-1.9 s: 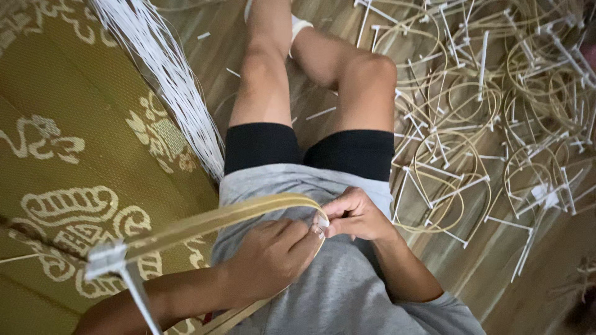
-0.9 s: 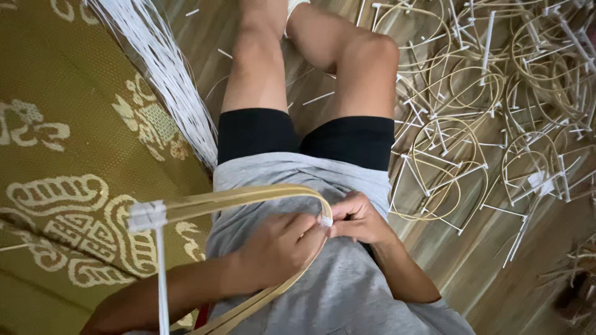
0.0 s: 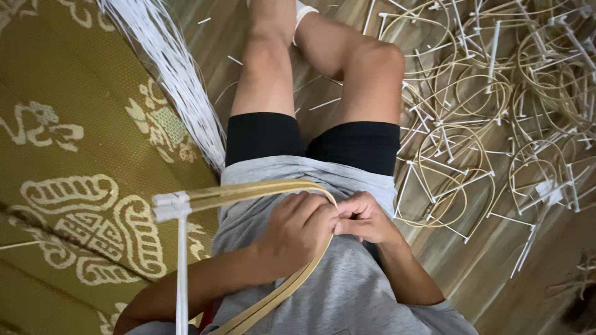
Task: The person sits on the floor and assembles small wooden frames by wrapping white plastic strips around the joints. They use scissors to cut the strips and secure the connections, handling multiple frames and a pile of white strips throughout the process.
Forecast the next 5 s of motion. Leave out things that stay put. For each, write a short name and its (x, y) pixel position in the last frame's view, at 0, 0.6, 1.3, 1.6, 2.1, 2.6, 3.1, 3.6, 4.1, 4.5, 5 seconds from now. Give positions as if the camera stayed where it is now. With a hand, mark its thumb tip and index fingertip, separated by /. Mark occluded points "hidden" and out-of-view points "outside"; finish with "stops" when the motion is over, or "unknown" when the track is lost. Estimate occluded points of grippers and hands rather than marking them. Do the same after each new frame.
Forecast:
U-shaped bamboo frame with white crossbar: (251, 209) (242, 240) (235, 232) (214, 227) (167, 167) (124, 94) (138, 105) (299, 149) (299, 150) (299, 145) (299, 144)
white plastic strip: (324, 221) (320, 221) (245, 157) (270, 220) (128, 103) (242, 145) (314, 171) (364, 189) (366, 189) (362, 187) (360, 187)
black scissors: hidden hidden hidden hidden hidden hidden (381, 234) (381, 239) (409, 249) (395, 227) (390, 229)
left hand: (334, 227)/(330, 219) (315, 212)/(317, 209) (262, 157)/(259, 146) (291, 195)/(306, 204) (152, 143)/(141, 118) (57, 138)/(38, 131) (211, 169)/(204, 159) (359, 196)/(361, 186) (361, 197)/(363, 189) (354, 189)/(353, 185) (353, 194)/(351, 189)
right hand: (332, 226)/(323, 219) (326, 233)/(316, 223) (316, 234)/(306, 223) (306, 231)/(297, 225) (432, 159)/(421, 149) (371, 229)/(375, 218) (375, 232)/(387, 229) (373, 241)/(378, 244) (389, 248)/(386, 253) (381, 233)/(376, 255) (380, 232)/(374, 253)

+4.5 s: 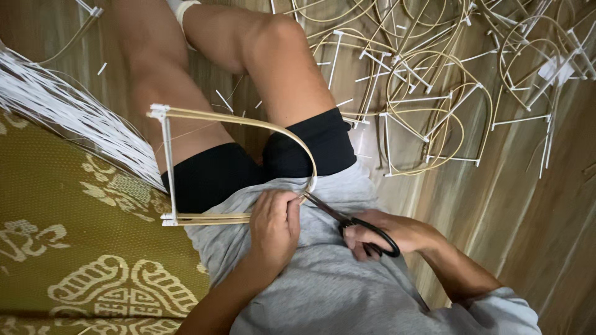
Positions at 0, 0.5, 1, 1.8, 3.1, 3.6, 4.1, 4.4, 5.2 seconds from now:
U-shaped bamboo frame with white crossbar: (235, 167) (235, 166) (233, 167) (233, 165) (234, 159) (233, 162) (233, 162) (233, 162) (246, 180)
white plastic strip: (306, 192) (305, 192) (303, 192) (291, 190) (253, 188) (276, 231) (335, 201) (288, 233) (291, 231)
black scissors: (354, 224) (353, 226) (350, 223) (346, 218) (368, 170) (378, 202) stops
left hand: (300, 198)/(295, 195) (301, 204)/(295, 200) (295, 201)/(293, 199) (286, 198)/(287, 191) (204, 215)/(203, 213) (292, 238)/(285, 229) (221, 224)/(220, 220) (277, 238)/(278, 231) (239, 238)/(245, 236)
right hand: (346, 232)/(354, 250) (347, 229)/(353, 248) (344, 225)/(352, 246) (339, 214)/(361, 232) (368, 176)/(373, 168) (305, 248)/(300, 235) (430, 189)/(440, 180) (323, 253)/(324, 221) (308, 246)/(294, 230)

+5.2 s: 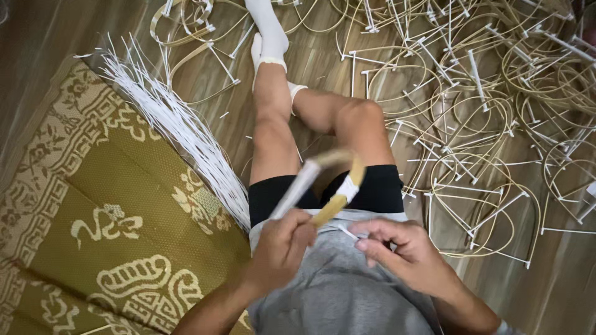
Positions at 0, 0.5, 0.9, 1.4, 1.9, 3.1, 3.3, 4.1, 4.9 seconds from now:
U-shaped bamboo frame with white crossbar: (321, 191) (343, 208) (342, 206) (341, 202) (336, 199) (338, 201) (338, 202) (341, 201) (345, 202)
white plastic strip: (350, 234) (379, 273) (373, 277) (374, 275) (395, 262) (349, 235) (349, 237) (349, 239) (339, 233)
left hand: (309, 229)/(311, 231) (333, 249)/(332, 260) (335, 243)/(339, 255) (334, 239)/(342, 248) (322, 232)/(325, 245) (329, 231)/(330, 239) (335, 234)/(332, 242) (324, 233)/(324, 246) (318, 227)/(321, 244)
right hand: (362, 248)/(352, 234) (345, 243)/(331, 236) (341, 231)/(333, 231) (341, 227)/(334, 229) (360, 230)/(349, 221) (373, 241)/(371, 245) (370, 245)/(367, 248) (359, 243)/(357, 247) (353, 238)/(353, 238)

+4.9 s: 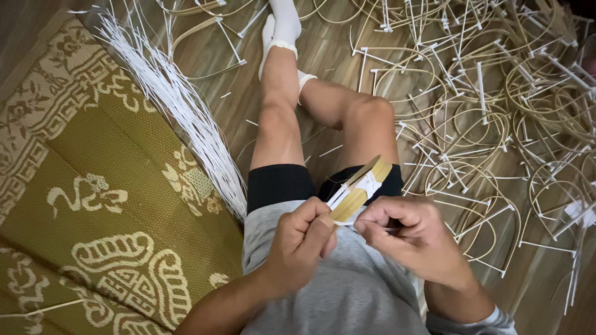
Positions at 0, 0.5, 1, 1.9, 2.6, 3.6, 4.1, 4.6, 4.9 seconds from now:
U-shaped bamboo frame with white crossbar: (356, 194) (352, 190) (352, 194) (371, 207) (369, 199) (360, 181) (342, 169) (334, 172) (335, 179)
white plastic strip: (348, 223) (345, 221) (340, 223) (329, 201) (325, 199) (264, 245) (336, 201) (326, 198) (319, 225)
left hand: (327, 216)/(329, 233) (327, 215)/(330, 233) (322, 216)/(324, 235) (339, 219)/(347, 238) (339, 215)/(346, 234) (342, 205)/(338, 209) (322, 187)/(324, 195) (317, 191)/(319, 205) (321, 198)/(320, 214)
right hand: (363, 230)/(362, 230) (364, 228)/(359, 228) (361, 225)/(355, 225) (326, 187)/(323, 185) (317, 184)/(314, 181) (327, 247)/(313, 233) (343, 237)/(341, 233) (333, 226)/(332, 221) (333, 214)/(330, 208)

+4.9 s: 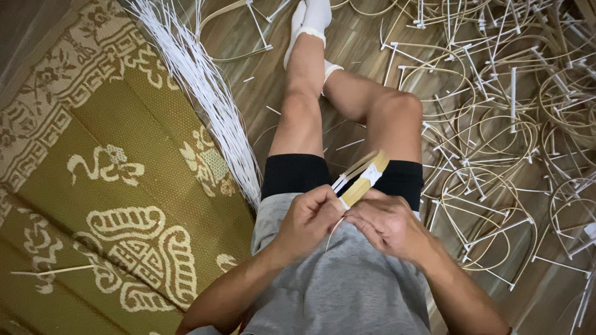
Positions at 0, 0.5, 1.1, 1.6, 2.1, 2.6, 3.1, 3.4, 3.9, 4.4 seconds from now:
U-shaped bamboo frame with white crossbar: (358, 184) (345, 171) (357, 189) (352, 189) (345, 179) (343, 178) (344, 180) (345, 187) (359, 195) (343, 177)
white plastic strip: (335, 228) (358, 223) (345, 213) (324, 196) (296, 191) (337, 209) (340, 221) (346, 212) (327, 202) (303, 210)
left hand: (341, 202)/(337, 217) (323, 193)/(319, 211) (334, 213)/(341, 224) (336, 215)/(342, 228) (336, 214)/(346, 221) (326, 199)/(324, 213) (326, 203)/(323, 216) (332, 210)/(330, 219) (341, 222)/(342, 237) (336, 213)/(348, 208)
right hand: (351, 219)/(349, 213) (411, 216)/(405, 200) (348, 189)/(344, 190) (313, 180)/(309, 176) (324, 222)/(321, 209) (347, 236)/(342, 229) (336, 231)/(334, 218) (360, 215)/(355, 214) (319, 185)/(317, 186) (328, 222)/(321, 205)

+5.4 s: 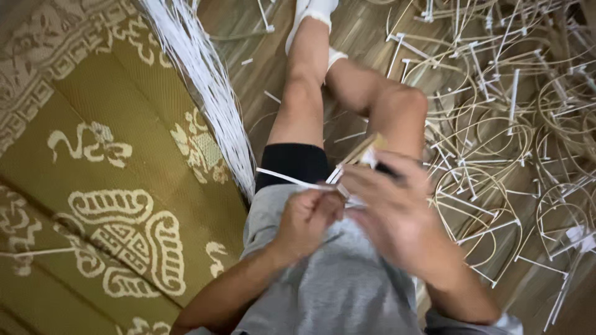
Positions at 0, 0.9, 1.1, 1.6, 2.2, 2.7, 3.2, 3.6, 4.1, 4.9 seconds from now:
U-shaped bamboo frame with white crossbar: (354, 166) (354, 171) (351, 170) (348, 169) (359, 182) (355, 170) (356, 175) (349, 168) (343, 167) (225, 143)
white plastic strip: (303, 183) (350, 213) (347, 214) (340, 206) (328, 196) (315, 180) (349, 209) (344, 214) (327, 195) (243, 125)
left hand: (334, 198)/(341, 204) (330, 193)/(338, 200) (330, 190)/(331, 202) (333, 194)/(330, 204) (337, 210)/(341, 215) (337, 202)/(342, 204) (334, 198)/(343, 199) (327, 192)/(328, 206) (325, 194)/(321, 190) (235, 127)/(241, 127)
right hand: (359, 210)/(353, 191) (353, 216)/(347, 210) (347, 223)/(343, 215) (342, 216)/(342, 205) (325, 190)/(327, 182) (374, 208)/(372, 187) (349, 217)/(346, 210) (363, 222)/(363, 213) (336, 199)/(331, 204) (375, 159)/(366, 156)

